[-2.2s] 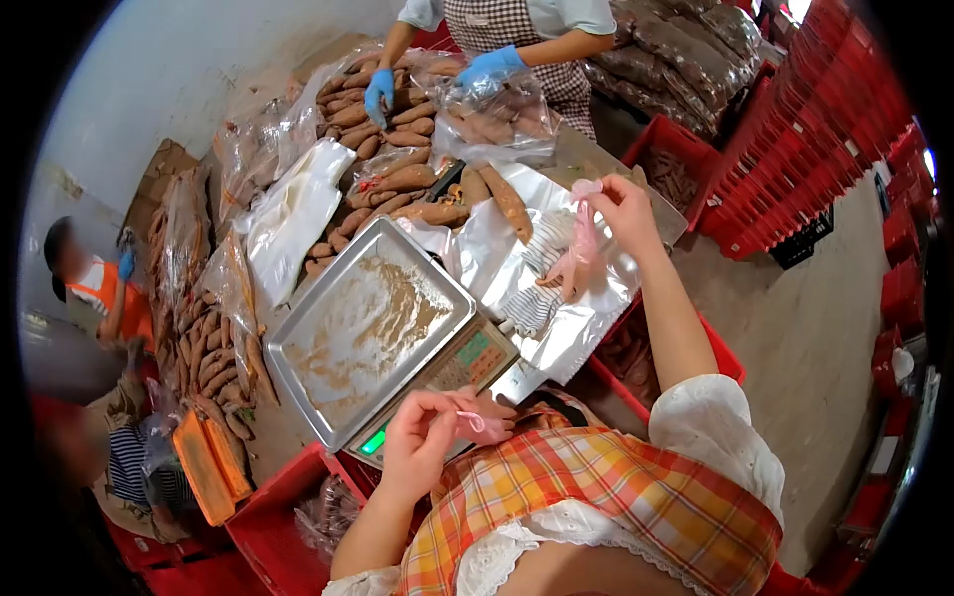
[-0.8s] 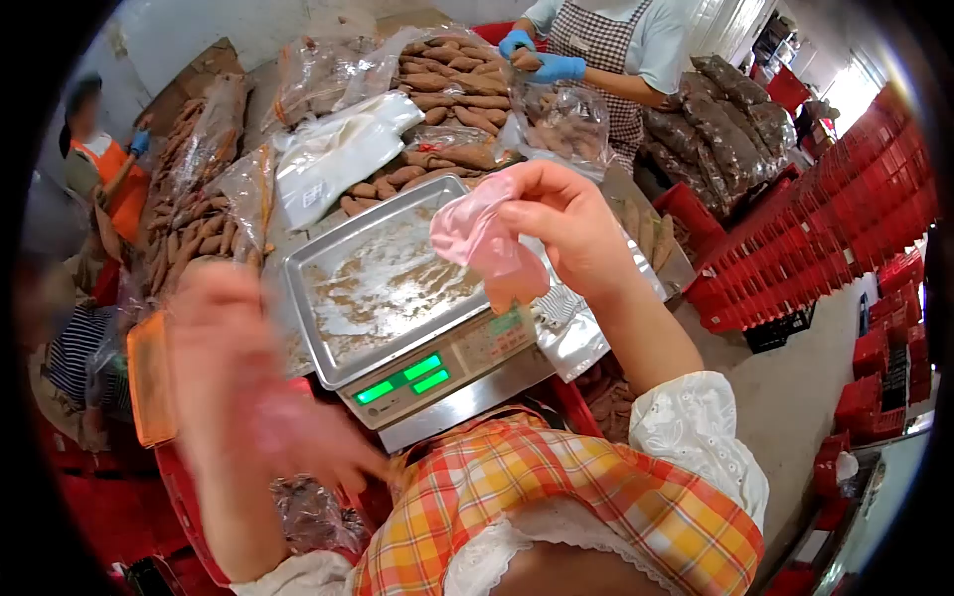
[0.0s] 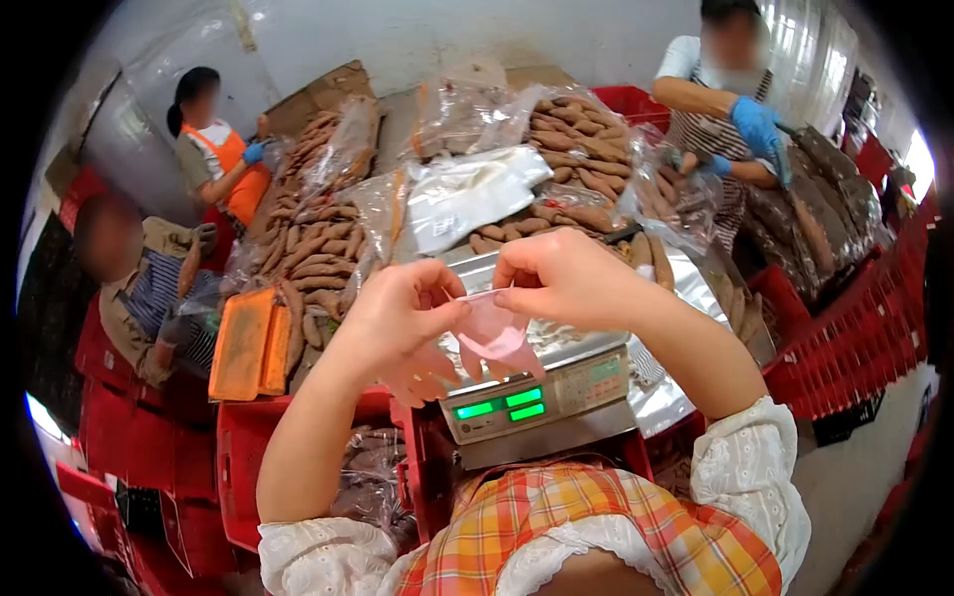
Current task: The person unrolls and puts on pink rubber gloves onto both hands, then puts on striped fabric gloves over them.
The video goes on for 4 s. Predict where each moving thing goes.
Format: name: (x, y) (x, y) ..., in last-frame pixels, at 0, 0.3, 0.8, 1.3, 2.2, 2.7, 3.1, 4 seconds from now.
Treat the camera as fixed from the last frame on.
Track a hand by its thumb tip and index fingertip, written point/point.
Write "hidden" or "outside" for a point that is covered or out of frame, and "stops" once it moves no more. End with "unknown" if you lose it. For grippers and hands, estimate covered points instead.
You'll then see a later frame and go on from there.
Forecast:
pink rubber glove: (495, 334) (451, 323) (378, 336) (355, 346) (372, 341) (376, 331) (371, 324) (353, 315)
pink rubber glove: (417, 372) (375, 384) (370, 408) (336, 449) (400, 441) (429, 442) (423, 425) hidden
left hand: (466, 306)/(456, 303) (416, 312)/(388, 331) (368, 313)/(375, 325) (342, 354)/(345, 359) (382, 378)/(384, 377) (418, 364)/(411, 356) (408, 351)/(403, 343) (353, 338)/(341, 315)
right hand: (505, 298)/(506, 282) (452, 274)/(457, 268) (378, 322)/(373, 304) (367, 372)/(352, 363) (382, 360)/(376, 354) (370, 300)/(351, 329) (388, 284)/(358, 317) (333, 307)/(325, 306)

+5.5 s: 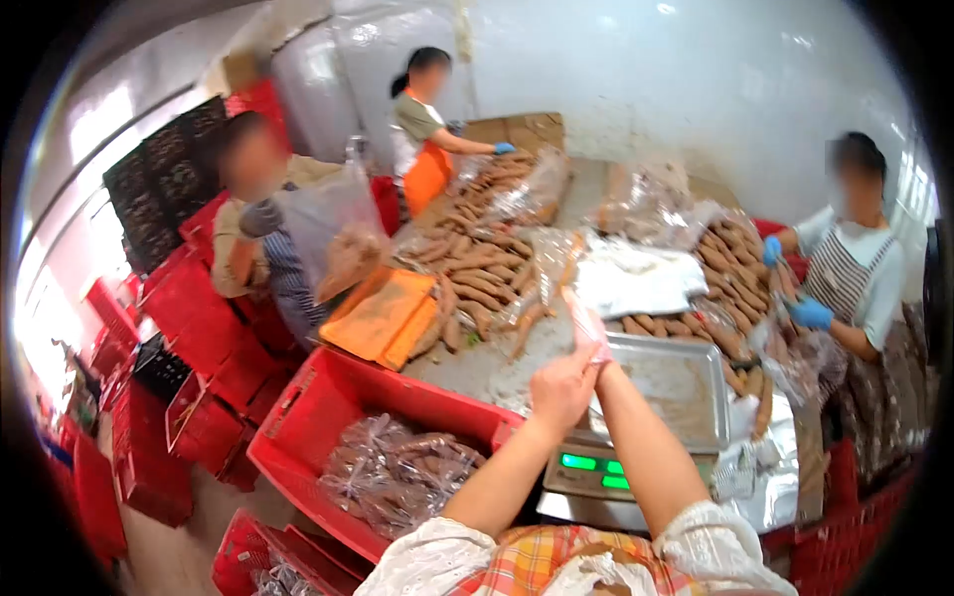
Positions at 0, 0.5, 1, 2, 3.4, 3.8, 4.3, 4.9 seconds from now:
pink rubber glove: (587, 328) (642, 356) (685, 390) (702, 391) (683, 375) (653, 371) (646, 378) (641, 376)
pink rubber glove: hidden hidden (634, 449) (671, 431) hidden (625, 419) (575, 388) (570, 383)
left hand: (595, 363)/(593, 346) (643, 429)/(648, 411) (654, 410)/(656, 402) (695, 393)/(692, 388) (648, 414)/(652, 413) (643, 368)/(642, 357) (635, 379)/(631, 377) (617, 388)/(616, 372)
right hand: (566, 304)/(567, 308) (693, 299)/(601, 282) (728, 342)/(670, 299) (705, 350)/(670, 361) (708, 316)/(662, 307) (624, 370)/(636, 336) (616, 392)/(617, 351) (604, 402)/(603, 366)

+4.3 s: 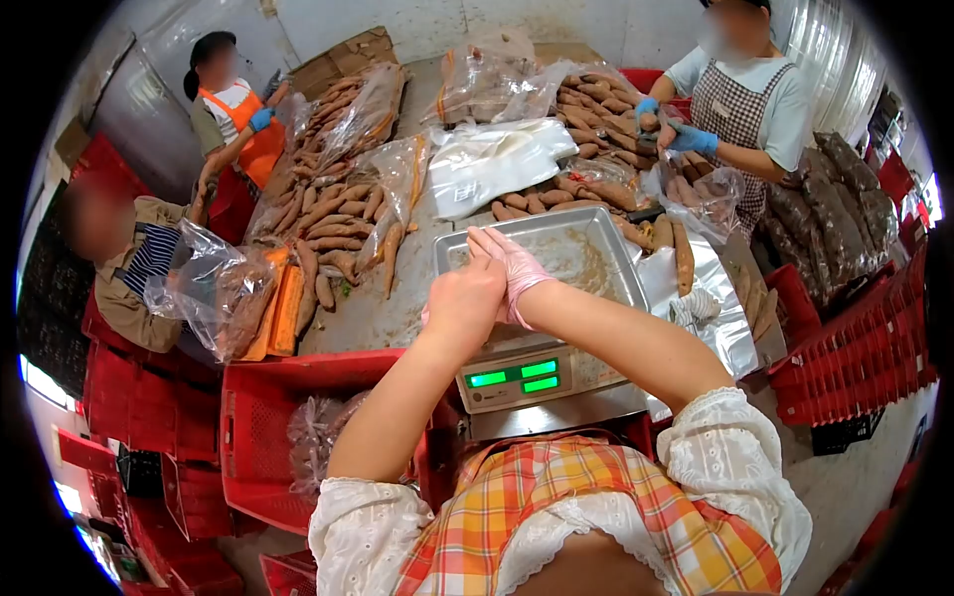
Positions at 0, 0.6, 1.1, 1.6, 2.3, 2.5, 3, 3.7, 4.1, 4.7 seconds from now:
pink rubber glove: (516, 271) (512, 270) (506, 282) (507, 261) (523, 264) (524, 269) (528, 273) (528, 278) (514, 262) (524, 241)
pink rubber glove: (429, 316) (431, 307) (466, 346) (456, 344) (496, 336) (499, 337) (504, 340) (512, 321) (491, 324) hidden
left hand: (496, 281)/(491, 280) (485, 294)/(477, 277) (483, 264)/(489, 276) (462, 262)/(457, 250) (496, 285)/(492, 276) (504, 278)/(502, 266) (508, 297)/(508, 292) (521, 272)/(515, 273) (505, 255)/(508, 265) (532, 281)/(513, 276)
right hand: (493, 295)/(478, 250) (484, 310)/(470, 271) (473, 318)/(449, 276) (455, 242)/(448, 246) (497, 207)/(467, 219) (498, 212)/(474, 222) (495, 223)/(479, 236) (508, 237)/(488, 239) (501, 296)/(484, 264) (493, 268)/(499, 257)

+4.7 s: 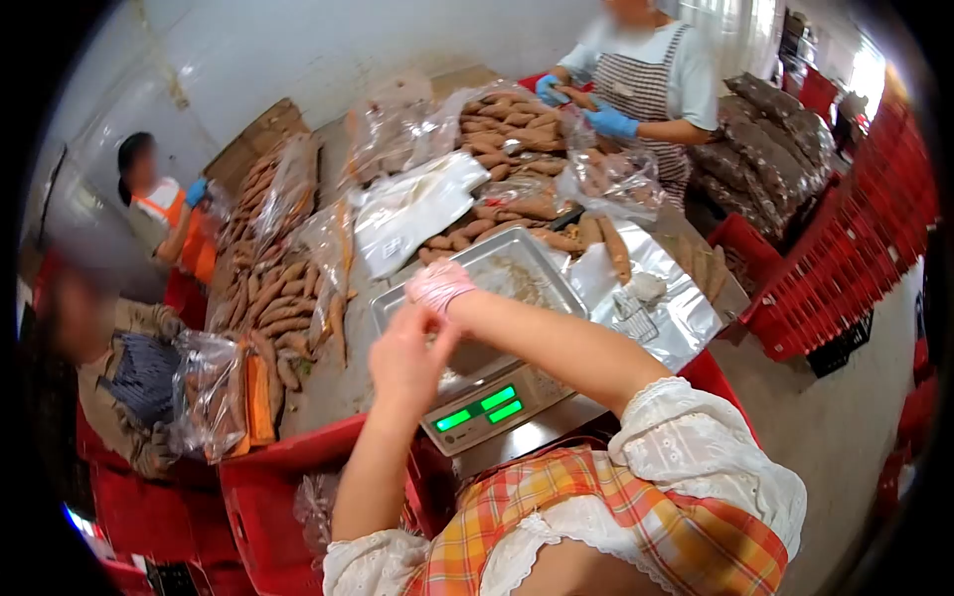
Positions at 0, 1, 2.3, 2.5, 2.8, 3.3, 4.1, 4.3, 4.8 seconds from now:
pink rubber glove: (440, 286) (438, 286) (430, 289) (450, 261) (479, 244) (480, 294) (492, 274) (492, 267) (491, 257)
pink rubber glove: hidden hidden (492, 366) (494, 355) (489, 389) (400, 338) (405, 343) (420, 336) (446, 295)
left hand: (452, 324)/(434, 324) (431, 297)/(418, 288) (519, 335)/(514, 324) (493, 331)/(490, 324) (455, 320)/(452, 301) (375, 282)/(377, 249) (404, 269)/(398, 275) (404, 269)/(397, 270) (407, 287)/(403, 285)
right hand: (422, 318)/(426, 306) (395, 296)/(414, 291) (349, 303)/(356, 287) (387, 253)/(405, 249) (413, 220)/(426, 244) (413, 332)/(419, 323) (412, 279)/(442, 282) (431, 279)/(455, 277) (440, 266)/(454, 270)

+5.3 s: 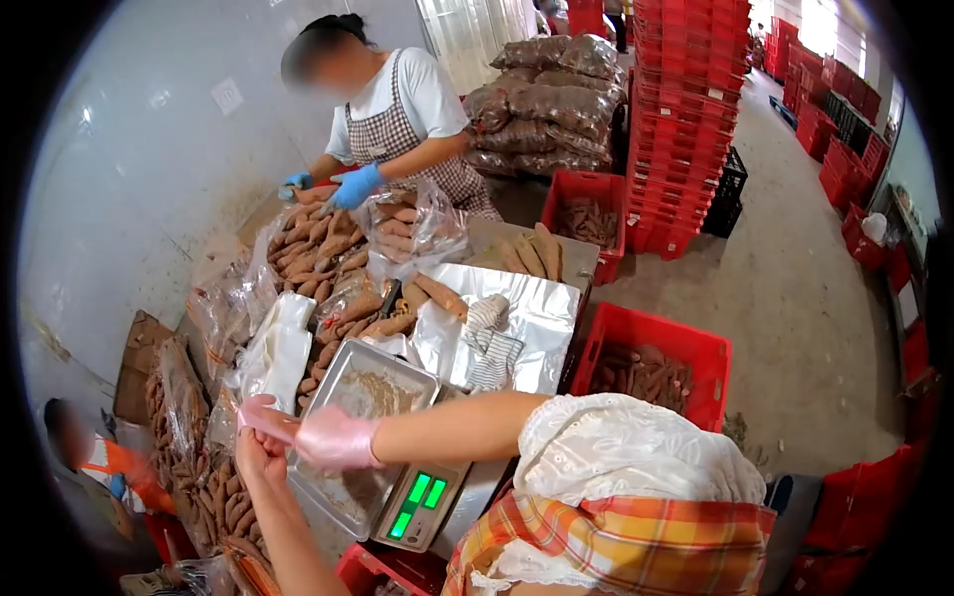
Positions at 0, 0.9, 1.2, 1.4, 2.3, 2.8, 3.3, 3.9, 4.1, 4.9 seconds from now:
pink rubber glove: (331, 438) (356, 416) (350, 419) (346, 441) (347, 432) (338, 455) (324, 450) (324, 427) (348, 466) (336, 430)
pink rubber glove: (265, 422) (287, 415) (277, 423) (275, 418) (268, 403) (270, 406) (226, 412) (237, 417) (231, 424) (277, 435)
left hand: (243, 404)/(266, 402) (295, 402)/(296, 390) (277, 413)/(274, 403) (280, 405)/(274, 393) (256, 383)/(275, 367) (257, 366)/(292, 347) (183, 387)/(211, 337) (206, 361)/(173, 391) (219, 371)/(191, 369) (263, 427)/(256, 380)
right hand: (302, 448)/(315, 444) (310, 429)/(282, 414) (302, 427)/(299, 419) (297, 446)/(290, 433) (293, 428)/(298, 424) (285, 460)/(292, 454) (275, 463)/(275, 457) (283, 437)/(273, 418) (311, 485)/(325, 480) (289, 449)/(290, 437)

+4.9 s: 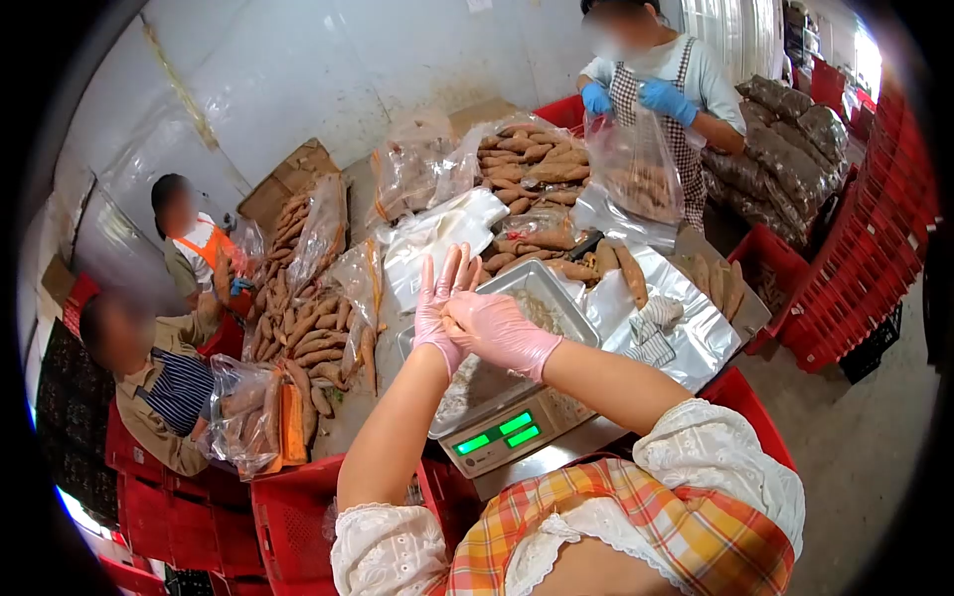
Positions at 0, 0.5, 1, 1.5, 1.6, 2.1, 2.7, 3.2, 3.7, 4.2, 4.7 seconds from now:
pink rubber glove: (502, 332) (489, 348) (494, 363) (497, 352) (498, 353) (486, 378) (517, 397) (543, 411) (561, 433) (546, 440) (592, 302)
pink rubber glove: (440, 305) (457, 313) (416, 313) (425, 319) (421, 320) (448, 319) (529, 362) (456, 376) (512, 434) (467, 452) (393, 495)
left hand: (429, 290)/(448, 247) (490, 320)/(495, 281) (426, 280)/(406, 269) (449, 314)/(434, 304) (447, 316)/(431, 307) (459, 299)/(451, 295) (584, 354)/(556, 256) (479, 338)/(469, 290) (538, 408)/(504, 367) (471, 411)/(464, 397) (391, 452)/(396, 444)
right hand: (447, 324)/(451, 314) (434, 337)/(436, 333) (433, 354)/(433, 346) (455, 340)/(455, 329) (454, 348)/(456, 337) (444, 362)/(442, 343) (416, 392)/(411, 380) (489, 417)/(484, 408) (513, 437)/(500, 429) (501, 452)/(498, 447) (566, 301)/(561, 299)

